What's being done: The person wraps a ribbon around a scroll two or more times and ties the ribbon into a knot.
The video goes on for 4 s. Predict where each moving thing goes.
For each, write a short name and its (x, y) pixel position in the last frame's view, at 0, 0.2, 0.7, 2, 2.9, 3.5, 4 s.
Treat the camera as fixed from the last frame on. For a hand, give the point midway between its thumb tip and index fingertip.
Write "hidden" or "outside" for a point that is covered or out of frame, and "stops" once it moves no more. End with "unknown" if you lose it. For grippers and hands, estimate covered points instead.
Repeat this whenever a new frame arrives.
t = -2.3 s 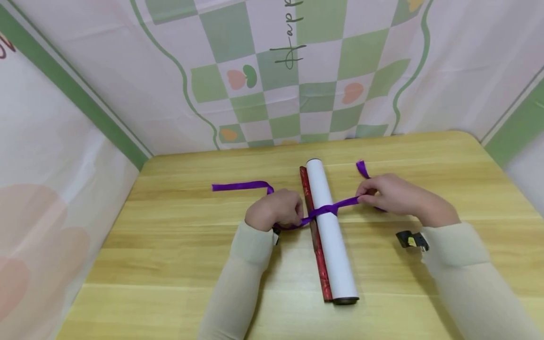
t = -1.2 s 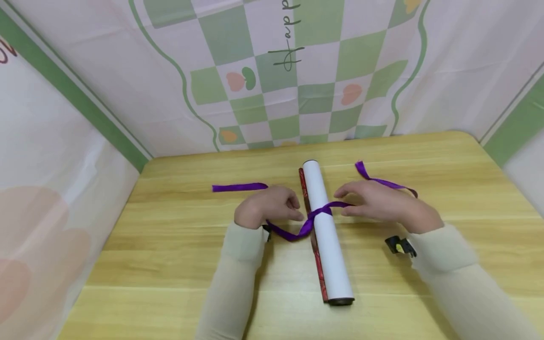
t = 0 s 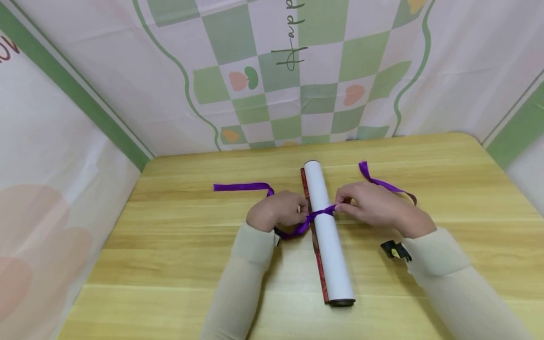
left hand: (314, 218) (315, 219) (317, 215) (322, 209) (325, 210) (329, 192) (328, 183)
right hand: (348, 209) (350, 209) (351, 208) (363, 215) (361, 224) (355, 202) (359, 191)

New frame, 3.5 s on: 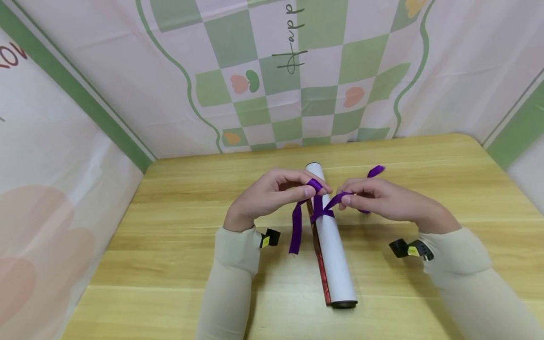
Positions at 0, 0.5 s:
right hand: (355, 203) (359, 192)

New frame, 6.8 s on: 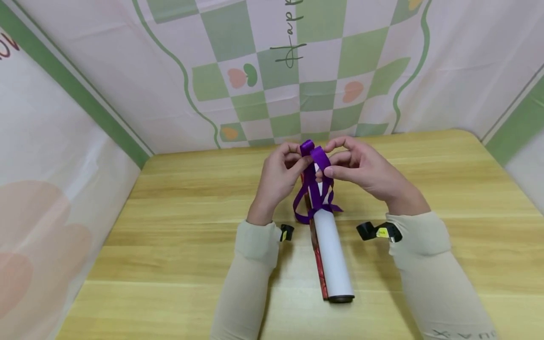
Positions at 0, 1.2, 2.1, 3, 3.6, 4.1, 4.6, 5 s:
left hand: (320, 155) (330, 165) (323, 160) (328, 165) (333, 174) (328, 170) (327, 187) (321, 205)
right hand: (336, 162) (328, 164) (333, 165) (333, 166) (334, 166) (336, 165) (343, 168) (358, 174)

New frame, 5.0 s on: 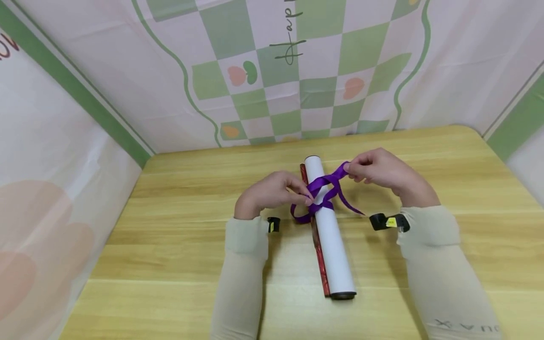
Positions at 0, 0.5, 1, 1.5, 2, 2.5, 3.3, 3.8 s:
left hand: (322, 202) (310, 211) (296, 208) (315, 200) (321, 211) (310, 213) (304, 212) (302, 211)
right hand: (358, 171) (377, 183) (387, 190) (356, 188) (350, 200) (361, 202) (365, 204) (367, 206)

